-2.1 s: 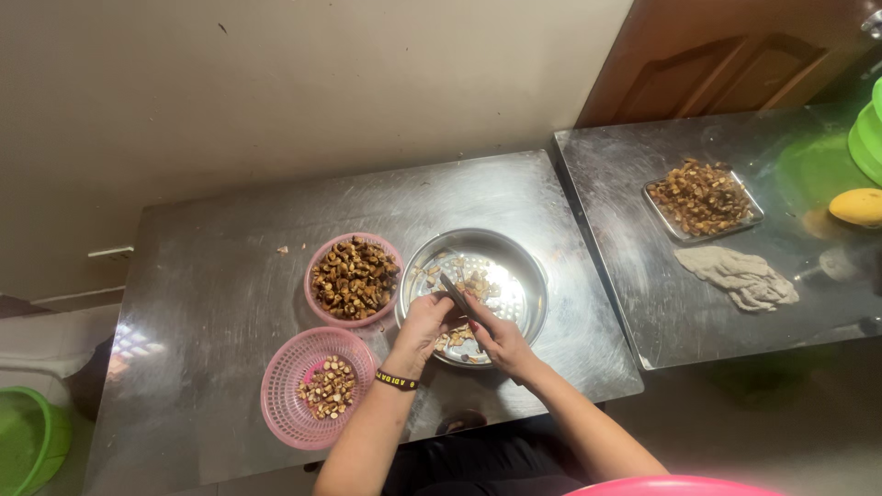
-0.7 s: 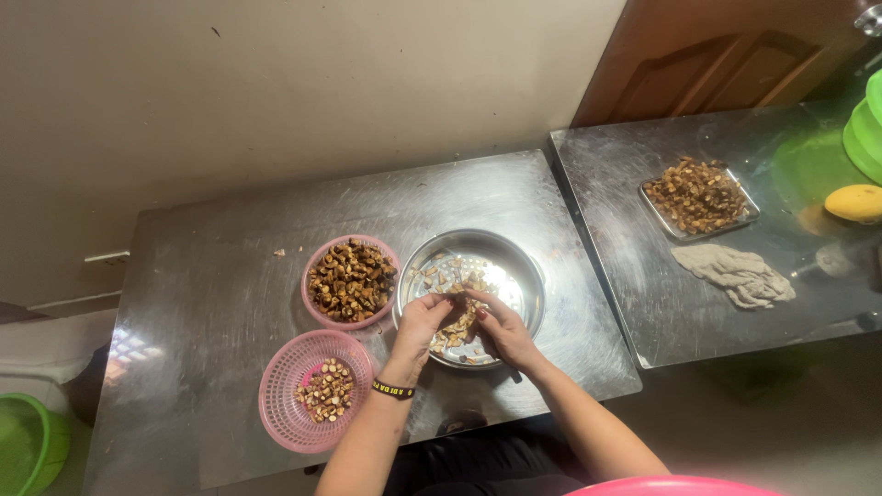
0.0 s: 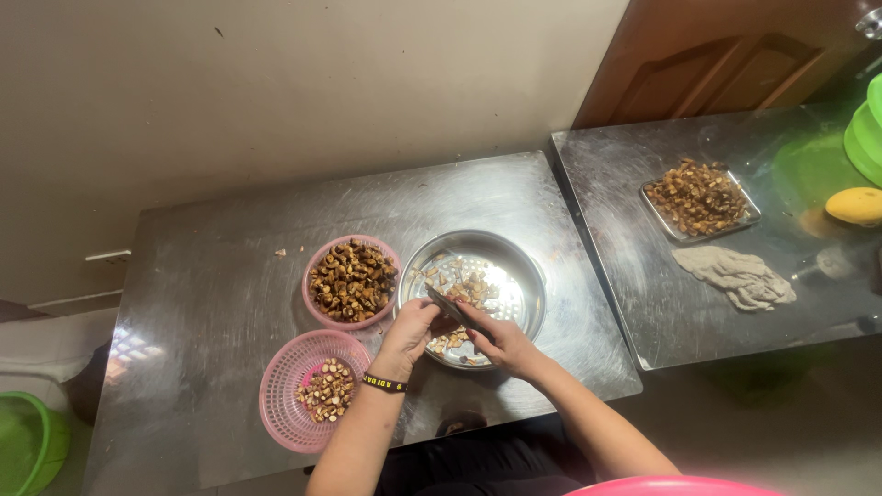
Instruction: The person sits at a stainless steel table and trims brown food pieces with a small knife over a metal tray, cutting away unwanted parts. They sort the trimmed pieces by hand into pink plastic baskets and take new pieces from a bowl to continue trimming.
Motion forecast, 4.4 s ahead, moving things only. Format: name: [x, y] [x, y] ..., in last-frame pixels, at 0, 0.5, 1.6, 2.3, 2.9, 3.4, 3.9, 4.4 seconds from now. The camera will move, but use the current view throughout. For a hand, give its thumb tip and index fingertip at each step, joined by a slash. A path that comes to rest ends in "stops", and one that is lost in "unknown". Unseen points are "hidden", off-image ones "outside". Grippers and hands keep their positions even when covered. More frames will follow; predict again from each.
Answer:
small metal knife: [462, 317] [464, 310] [474, 310] [501, 311] [498, 313] [449, 318] [445, 309] [455, 309]
small brown food piece: [440, 313] [443, 304] [453, 298] [452, 293] hidden hidden hidden hidden
small brown food piece: hidden hidden hidden hidden [378, 270] [409, 295] [427, 307] [438, 307]
left hand: [446, 296]/[455, 296] [452, 299]/[462, 295] [465, 292]/[472, 288] [450, 293]/[454, 289] [383, 268]/[379, 261] [408, 291]/[412, 279] [438, 309]/[447, 293] [450, 308]/[458, 294]
right hand: [470, 336]/[458, 299] [464, 323]/[456, 294] [472, 319]/[469, 287] [495, 301]/[486, 277] [494, 298]/[478, 288] [449, 331]/[435, 296] [455, 332]/[446, 294] [461, 327]/[457, 290]

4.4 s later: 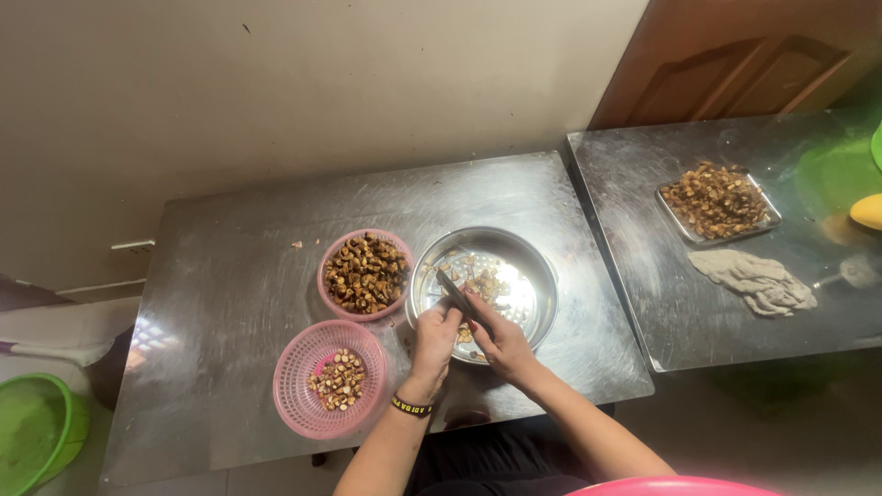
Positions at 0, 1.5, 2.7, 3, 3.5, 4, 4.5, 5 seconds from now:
small metal knife: [466, 306] [473, 306] [484, 305] [481, 310] [478, 308] [477, 309] [481, 302] [497, 308]
small brown food piece: [449, 304] [452, 300] [465, 298] [454, 296] [460, 299] [457, 298] [465, 295] [473, 291]
right hand: [472, 324]/[468, 287] [480, 326]/[474, 290] [488, 306]/[472, 291] [482, 324]/[476, 287] [481, 316]/[476, 292] [479, 325]/[482, 289] [485, 312]/[483, 286] [501, 301]/[490, 280]

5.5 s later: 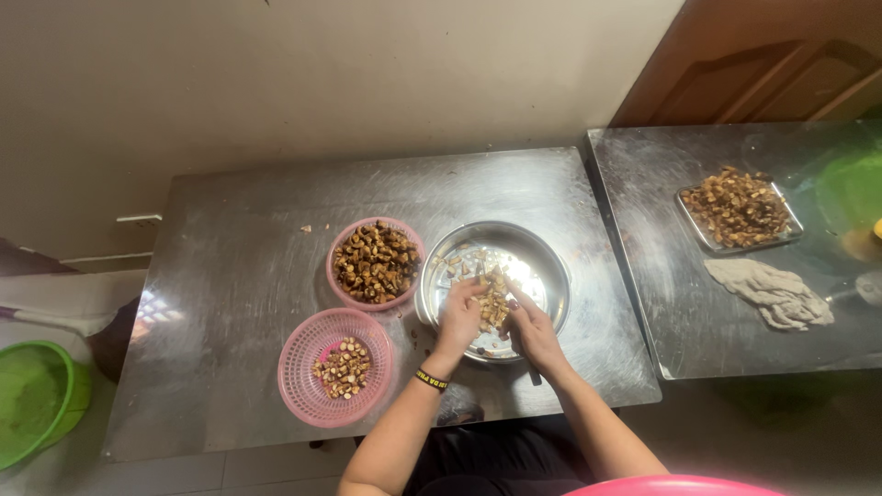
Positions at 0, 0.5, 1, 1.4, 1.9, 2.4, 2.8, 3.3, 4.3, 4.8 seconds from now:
small metal knife: [514, 314] [507, 310] [481, 307] [443, 313] [445, 312] [442, 321] [443, 329] [424, 349] [431, 344] [436, 344]
small brown food piece: hidden hidden [370, 260] [410, 295] [419, 307] [419, 322] [420, 330] [409, 353] [425, 355] [397, 319]
left hand: [475, 299]/[487, 284] [401, 256]/[398, 249] [376, 248]/[372, 243] [417, 284]/[421, 272] [433, 309]/[434, 294] [433, 321]/[443, 307] [425, 324]/[439, 320] [409, 349]/[421, 347] [423, 358]/[425, 353] [394, 323]/[400, 311]
right hand: [513, 305]/[507, 278] [509, 306]/[499, 279] [484, 310]/[474, 284] [447, 330]/[442, 286] [451, 332]/[445, 289] [455, 340]/[443, 303] [458, 347]/[441, 310] [436, 362]/[421, 341] [431, 336]/[424, 326] [439, 332]/[419, 313]

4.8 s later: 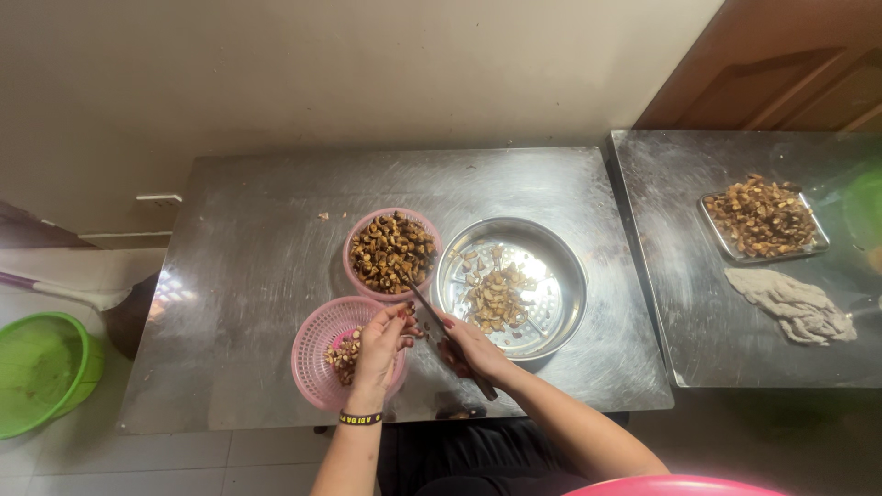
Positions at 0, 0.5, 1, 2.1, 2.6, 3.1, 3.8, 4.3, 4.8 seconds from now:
small metal knife: [446, 338] [468, 302] [517, 294] [494, 294] [504, 294] [494, 289] [514, 295] [499, 281] [497, 281]
small brown food piece: [408, 311] [449, 295] [486, 278] [472, 278] [481, 277] [470, 273] [484, 266] [480, 269] [473, 264]
left hand: [405, 314]/[411, 303] [459, 293]/[468, 280] [473, 282]/[483, 270] [479, 275]/[489, 264] [484, 280]/[492, 265] [482, 270]/[492, 260] [477, 269]/[488, 255] [490, 269]/[498, 257] [484, 263]/[495, 252]
right hand: [450, 326]/[431, 307] [475, 323]/[475, 285] [520, 293]/[514, 269] [499, 309]/[499, 271] [504, 295]/[495, 272] [500, 307]/[497, 269] [511, 297]/[510, 262] [503, 291]/[501, 265] [503, 301]/[500, 264]

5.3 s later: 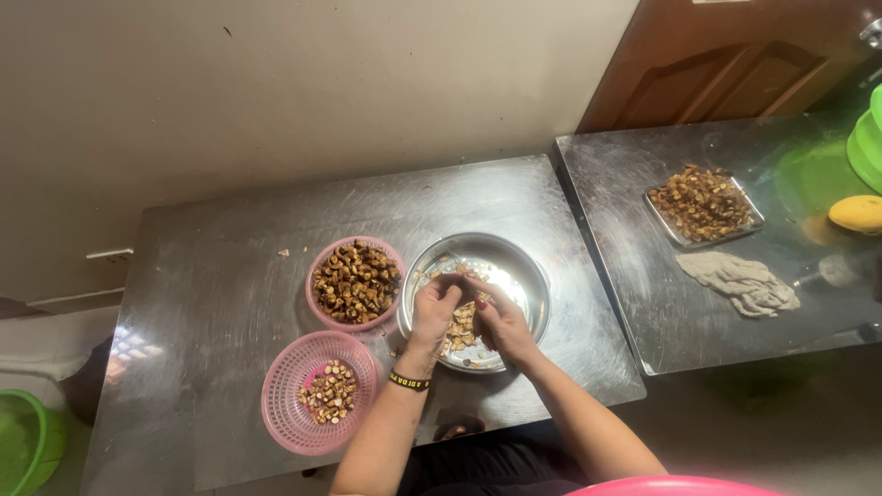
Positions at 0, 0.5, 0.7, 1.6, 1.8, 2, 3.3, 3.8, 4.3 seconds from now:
small metal knife: [477, 298] [468, 297] [466, 297] [484, 293] [468, 298] [467, 297] [465, 301] [491, 297] [505, 301]
small brown food piece: [449, 284] [444, 282] [442, 283] [454, 275] [446, 283] [444, 287] [446, 288] [448, 283] [472, 292]
left hand: [461, 284]/[468, 272] [453, 279]/[463, 269] [455, 281]/[465, 271] [451, 280]/[456, 263] [456, 287]/[446, 256] [454, 290]/[426, 247] [454, 292]/[419, 241] [448, 287]/[406, 241] [469, 297]/[471, 290]
right hand: [479, 300]/[469, 278] [475, 315]/[471, 280] [475, 317]/[469, 280] [488, 302]/[480, 271] [474, 314]/[469, 274] [471, 314]/[468, 279] [473, 314]/[460, 288] [490, 299]/[485, 266] [502, 299]/[496, 271]

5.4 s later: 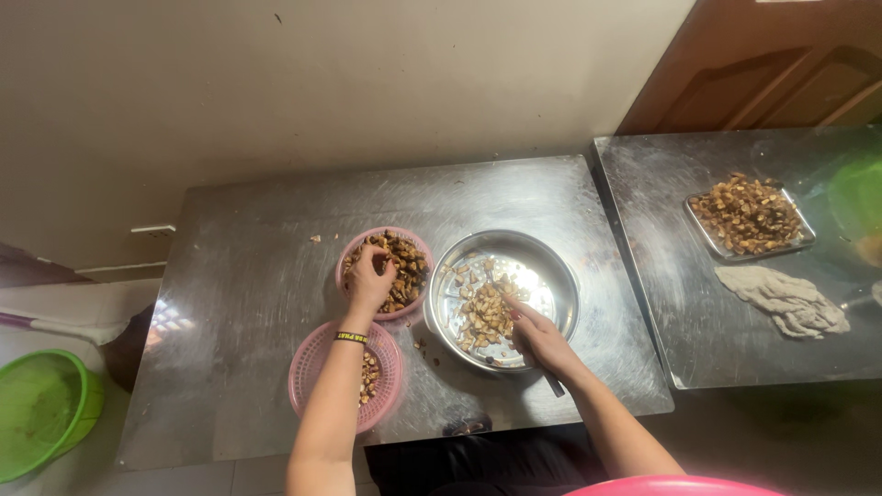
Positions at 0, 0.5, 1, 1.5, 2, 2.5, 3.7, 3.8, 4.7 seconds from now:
small metal knife: [525, 329] [478, 320] [463, 337] [451, 336] [440, 339] [435, 344] [467, 314] [477, 308] [495, 304]
small brown food piece: [386, 256] [456, 286] [431, 311] [422, 330] [426, 343] [418, 343] [449, 311] [458, 307] [473, 292]
left hand: [395, 254]/[388, 243] [454, 303]/[461, 274] [421, 331]/[443, 305] [433, 330]/[442, 319] [430, 344]/[441, 337] [424, 349]/[420, 346] [460, 308]/[468, 297] [470, 305]/[479, 294] [483, 290]/[489, 279]
right hand: [518, 319]/[505, 293] [478, 329]/[475, 290] [464, 342]/[451, 306] [458, 347]/[443, 314] [449, 350]/[439, 335] [439, 350]/[430, 334] [476, 337]/[472, 298] [483, 331]/[481, 294] [498, 321]/[500, 283]

